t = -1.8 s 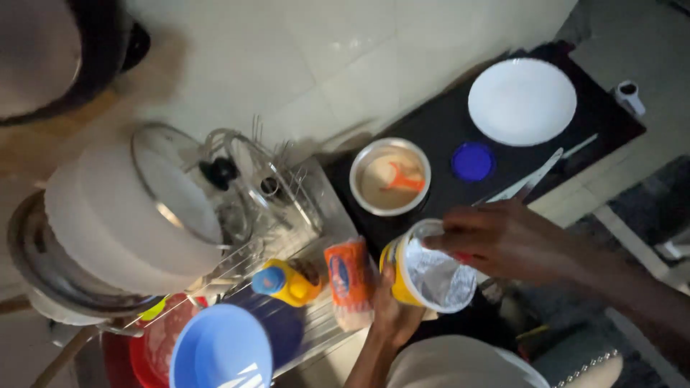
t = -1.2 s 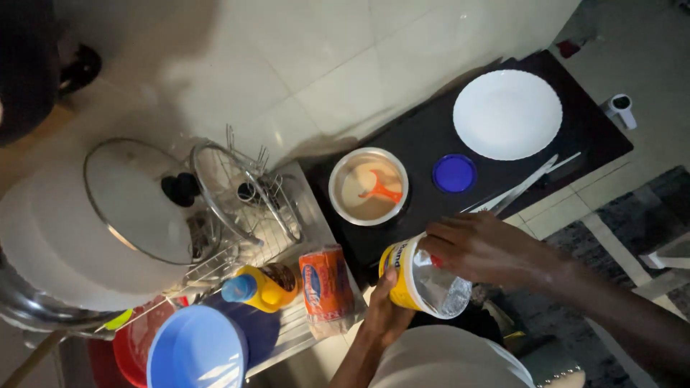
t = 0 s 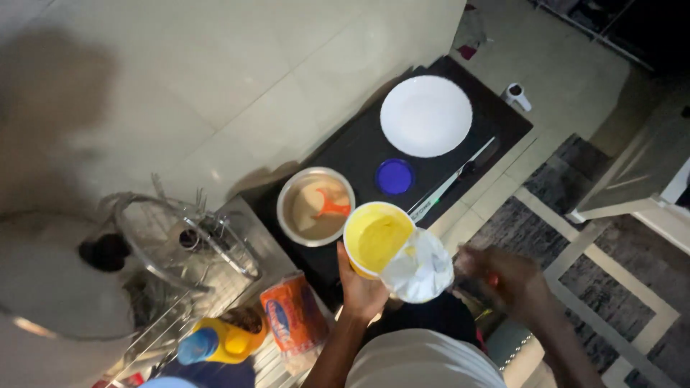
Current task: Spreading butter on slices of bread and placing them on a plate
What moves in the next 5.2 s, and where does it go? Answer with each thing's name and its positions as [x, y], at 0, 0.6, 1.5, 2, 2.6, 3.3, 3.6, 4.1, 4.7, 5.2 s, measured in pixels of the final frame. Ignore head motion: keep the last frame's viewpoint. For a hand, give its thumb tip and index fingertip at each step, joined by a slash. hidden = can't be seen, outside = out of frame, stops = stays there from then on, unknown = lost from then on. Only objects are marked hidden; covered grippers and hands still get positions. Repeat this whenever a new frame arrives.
yellow butter tub with foil seal: [379, 241] [429, 181] [365, 145] stops
red-handled knife: [492, 280] [509, 208] [527, 128] [488, 167] [449, 205] [326, 247] [313, 247] [307, 283] [311, 256] [303, 253]
bread loaf in orange wrapper: [293, 320] [293, 320] [293, 320] [293, 320] [281, 314] [304, 312] [286, 323] [296, 323] [309, 327] [309, 327]
left hand: [341, 245]/[378, 227] [448, 222]/[420, 177] [384, 149]/[346, 148] [394, 176]/[370, 175] [321, 297]/[255, 306] [317, 342]/[265, 317] [307, 342]/[264, 319] [310, 343]/[271, 325] [324, 320]/[310, 305] [319, 372]/[276, 334]
right hand: [477, 277]/[462, 255] [454, 183]/[442, 167] [537, 91]/[530, 102] unknown

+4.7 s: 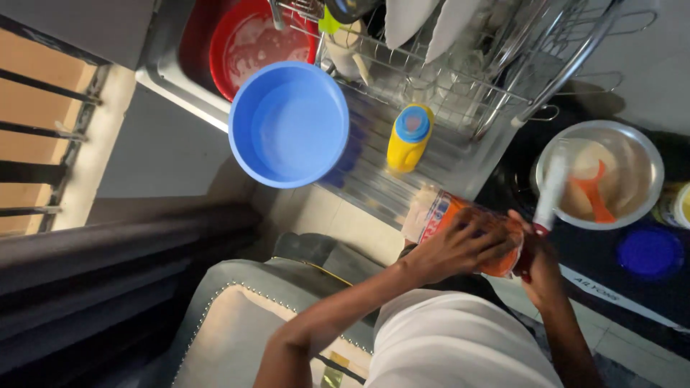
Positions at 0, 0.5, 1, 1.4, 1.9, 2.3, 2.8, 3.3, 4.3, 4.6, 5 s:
red-handled knife: [547, 207] [553, 199] [533, 183] [516, 210] [480, 214] [458, 215] [462, 212] [531, 165] [558, 187] [550, 170] [582, 178]
bread loaf in orange wrapper: [461, 232] [462, 235] [458, 213] [456, 213] [456, 208] [456, 206] [461, 203] [465, 208] [456, 199] [462, 191] [461, 202]
left hand: [491, 254]/[513, 241] [428, 261]/[460, 210] [438, 228]/[444, 174] [445, 221]/[452, 210] [450, 212]/[454, 208] [453, 206]/[457, 202] [460, 203]/[467, 191] [462, 223]/[483, 188] [427, 164]/[437, 165] [480, 233]/[490, 224] [453, 210]/[473, 197]
right hand: [527, 223]/[516, 209] [491, 234]/[501, 213] [497, 211]/[496, 206] [491, 216]/[502, 217] [462, 230]/[481, 217] [469, 217]/[477, 217] [469, 217]/[476, 213] [514, 191]/[530, 191] [512, 220]/[523, 213] [512, 215]/[517, 209] [525, 218]/[530, 208]

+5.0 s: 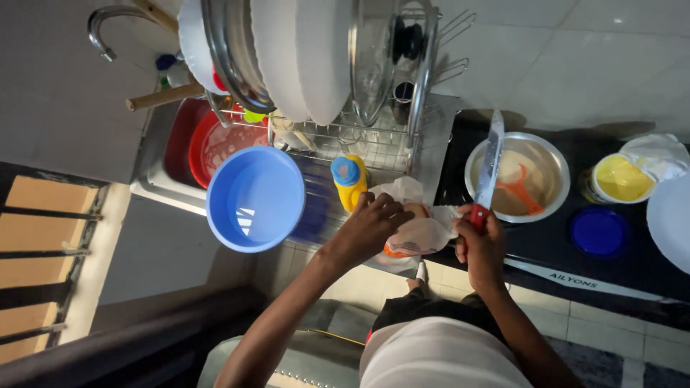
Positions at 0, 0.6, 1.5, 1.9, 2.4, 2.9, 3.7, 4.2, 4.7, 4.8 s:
red-handled knife: [487, 178] [474, 176] [458, 194] [455, 187] [453, 183] [454, 193] [448, 185] [458, 181] [427, 185] [424, 183]
bread loaf in orange wrapper: [411, 224] [404, 225] [411, 221] [409, 218] [409, 218] [410, 223] [404, 216] [406, 210] [401, 222] [401, 222]
stack of bread slices: [414, 211] [414, 211] [414, 211] [416, 220] [419, 218] [414, 227] [408, 219] [428, 225] [414, 221] [410, 220]
left hand: [396, 230]/[407, 215] [376, 247]/[383, 247] [377, 197]/[384, 192] [404, 223]/[412, 213] [407, 235]/[416, 197] [407, 236]/[408, 210] [408, 236]/[408, 206] [401, 237]/[414, 205] [396, 232]/[412, 203] [396, 233]/[409, 197]
right hand: [457, 222]/[460, 213] [451, 221]/[453, 213] [451, 226]/[456, 218] [449, 223]/[458, 213] [446, 219]/[453, 214] [443, 224]/[448, 215] [442, 219]/[447, 211] [448, 217]/[454, 212] [418, 222]/[431, 208] [418, 221]/[430, 207]

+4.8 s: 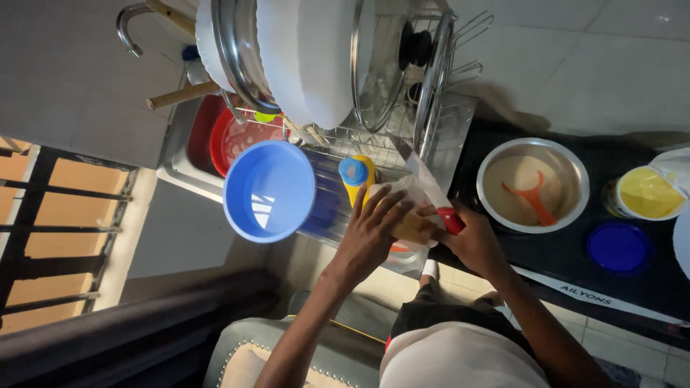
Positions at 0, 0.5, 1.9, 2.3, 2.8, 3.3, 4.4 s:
red-handled knife: [429, 189] [413, 194] [596, 235] [591, 312] outside outside outside
stack of bread slices: [410, 226] [401, 223] [531, 279] [598, 274] [638, 274] [688, 287] [595, 272]
left hand: [396, 237]/[410, 204] [392, 243]/[391, 231] [494, 261]/[518, 259] [563, 246]/[586, 256] [597, 251]/[624, 253] [641, 269]/[639, 263] [586, 256]/[581, 255]
right hand: [419, 227]/[434, 213] [418, 226]/[433, 225] [560, 279]/[555, 261] [557, 308]/[584, 288] [649, 297]/[655, 297] outside outside/[681, 290]

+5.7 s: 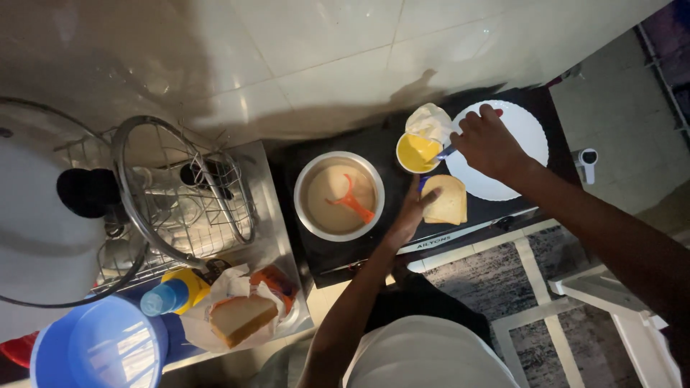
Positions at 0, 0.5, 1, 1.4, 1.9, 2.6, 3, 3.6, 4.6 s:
red-handled knife: [447, 151] [458, 148] [454, 160] [468, 161] [530, 181] [550, 185] [525, 213] [531, 199] [552, 190]
stack of bread slices: [444, 200] [440, 201] [440, 204] [432, 207] [462, 173] [490, 168] [486, 166] [480, 171] [499, 182]
left hand: [444, 185]/[418, 164] [441, 190]/[414, 166] [443, 192]/[416, 165] [423, 195]/[423, 188] [437, 165]/[452, 154] [463, 159]/[473, 146] [458, 157]/[469, 144] [451, 160]/[465, 148] [474, 165]/[484, 157]
right hand: [467, 144]/[462, 139] [478, 141]/[480, 145] [467, 157]/[468, 158] [488, 164]/[485, 157] [554, 194]/[554, 181] [579, 204]/[578, 187] [563, 221]/[546, 217] [570, 219]/[567, 205] [572, 208]/[574, 198]

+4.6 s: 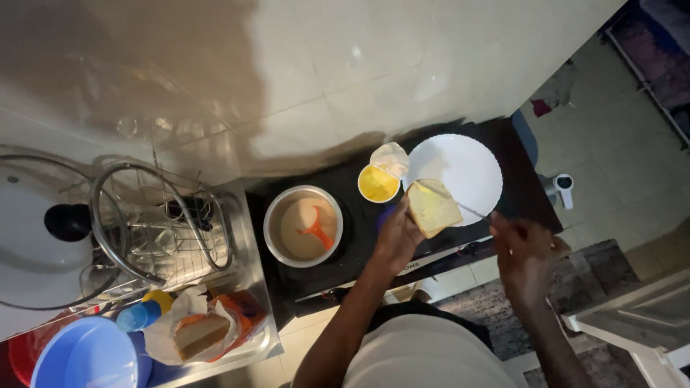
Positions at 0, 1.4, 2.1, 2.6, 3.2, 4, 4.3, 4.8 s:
red-handled knife: [474, 212] [475, 232] [472, 235] [454, 237] [459, 237] [467, 234] [477, 247] [494, 249]
stack of bread slices: [432, 207] [420, 195] [415, 192] [415, 192] [418, 193] [433, 207] [435, 206] [443, 209]
left hand: [406, 192]/[420, 184] [388, 192]/[404, 176] [383, 190]/[399, 177] [385, 189]/[399, 178] [389, 190]/[404, 175] [407, 194]/[426, 191] [410, 194]/[428, 189] [420, 196]/[433, 192]
right hand: [494, 228]/[493, 218] [498, 257]/[498, 242] [495, 261]/[498, 245] [486, 250]/[490, 295] [491, 267]/[483, 248] [528, 262]/[507, 239] [525, 271]/[513, 254] [527, 270]/[518, 250]

